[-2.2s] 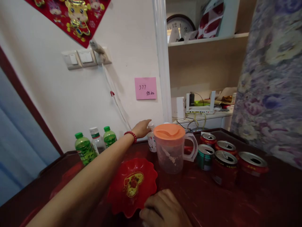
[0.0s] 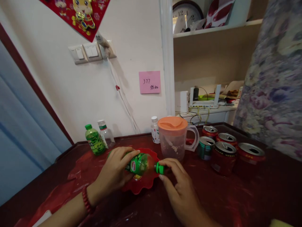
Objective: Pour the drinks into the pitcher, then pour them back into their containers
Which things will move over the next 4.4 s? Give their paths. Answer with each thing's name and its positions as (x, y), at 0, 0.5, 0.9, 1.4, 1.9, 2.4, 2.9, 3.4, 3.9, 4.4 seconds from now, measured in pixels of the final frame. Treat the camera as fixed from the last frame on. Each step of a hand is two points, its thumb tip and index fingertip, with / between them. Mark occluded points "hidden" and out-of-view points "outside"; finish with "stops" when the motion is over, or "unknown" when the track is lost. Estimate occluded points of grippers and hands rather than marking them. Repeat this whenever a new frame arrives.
small green tea bottle: (138, 164) (139, 162) (134, 153) (134, 156) (131, 158) (129, 157) (128, 157) stops
clear pitcher with orange lid: (173, 139) (173, 139) (173, 139) (173, 139) (173, 139) (172, 141) (172, 141) (164, 133) (158, 130) (155, 127)
green bottle cap: (161, 169) (164, 168) (149, 202) (151, 217) hidden hidden hidden hidden hidden hidden
left hand: (133, 166)/(141, 153) (135, 163)/(143, 152) (140, 157)/(136, 143) (139, 159)/(136, 147) (137, 162)/(135, 148) (137, 163)/(134, 147) (137, 165)/(134, 148) (138, 166)/(134, 150) stops
right hand: (164, 172)/(159, 166) (163, 171)/(162, 169) (150, 213)/(147, 199) (148, 220)/(146, 209) (192, 127)/(197, 123) (185, 134)/(188, 140) (179, 121)/(187, 128) (160, 108)/(175, 116) (150, 106)/(165, 110) (146, 104)/(161, 108)

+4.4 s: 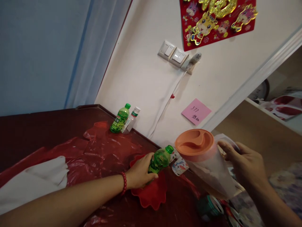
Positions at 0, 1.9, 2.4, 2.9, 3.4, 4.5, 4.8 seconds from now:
clear pitcher with orange lid: (206, 161) hidden (208, 158) stops

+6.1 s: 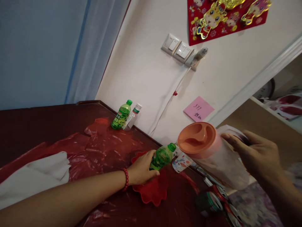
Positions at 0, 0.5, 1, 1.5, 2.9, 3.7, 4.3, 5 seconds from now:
right hand: (222, 134)/(236, 146) (222, 135)/(237, 147) (223, 134)/(237, 147) (223, 134)/(237, 146) (221, 135)/(239, 148) (220, 135)/(237, 147) (220, 135)/(237, 148) (220, 141)/(230, 153)

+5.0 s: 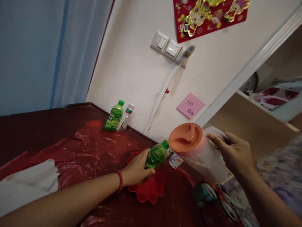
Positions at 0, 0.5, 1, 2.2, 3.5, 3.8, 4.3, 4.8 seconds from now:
clear pitcher with orange lid: (198, 152) (193, 166) (191, 170) (190, 173) stops
green bottle cap: hidden outside outside outside (168, 142) stops
right hand: (209, 135)/(219, 146) (216, 156)/(218, 169) (216, 167)/(212, 179) (225, 200)/(231, 195) (169, 143)/(165, 140) (168, 144)/(164, 141) (166, 140)/(168, 140) (164, 139)/(166, 139)

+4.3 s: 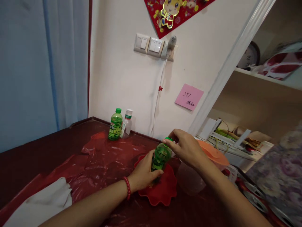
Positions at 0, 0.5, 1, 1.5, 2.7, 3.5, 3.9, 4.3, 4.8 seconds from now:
small green tea bottle: (160, 160) (160, 160) (160, 159) (159, 160) (164, 133) (166, 135) stops
wide green tea bottle: (116, 125) (116, 125) (116, 125) (116, 125) (116, 125) (116, 125) (116, 125) (122, 123) (132, 121)
green bottle cap: (169, 140) (169, 140) (167, 141) (167, 140) (167, 117) (170, 121) stops
green bottle cap: (118, 110) (118, 110) (118, 110) (118, 110) (118, 110) (118, 110) (118, 110) (127, 112) (139, 113)
left hand: (161, 172)/(161, 152) (162, 172)/(161, 152) (161, 173)/(161, 152) (162, 169)/(161, 151) (168, 140)/(164, 130) unknown
right hand: (166, 139)/(168, 138) (163, 137)/(167, 137) (166, 136)/(168, 137) (171, 141)/(172, 135) (161, 222)/(161, 192) (162, 201)/(159, 190) (165, 205)/(163, 193) (168, 210)/(162, 197) (186, 203)/(184, 189)

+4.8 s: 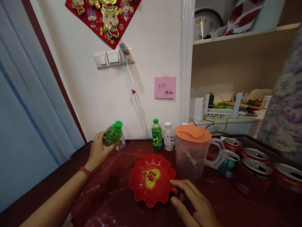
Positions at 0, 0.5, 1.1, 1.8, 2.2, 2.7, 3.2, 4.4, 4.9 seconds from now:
wide green tea bottle: (112, 135) (148, 178) (149, 180) (147, 168) (151, 163) (151, 164) (150, 165) (152, 164) (153, 164)
green bottle cap: (118, 125) (175, 192) (174, 193) (182, 188) hidden hidden hidden hidden hidden
left hand: (117, 141)/(110, 132) (141, 173)/(147, 165) (137, 174)/(147, 166) (140, 171)/(145, 156) (160, 170)/(155, 158) (157, 171)/(154, 158) (154, 172)/(152, 155) (155, 177)/(151, 159) (155, 179)/(151, 161)
right hand: (175, 198)/(169, 184) (175, 196)/(170, 192) (176, 190)/(171, 198) (184, 195)/(180, 182) outside (165, 218)/(161, 205) (213, 141)/(217, 135) (205, 118)/(215, 133) unknown

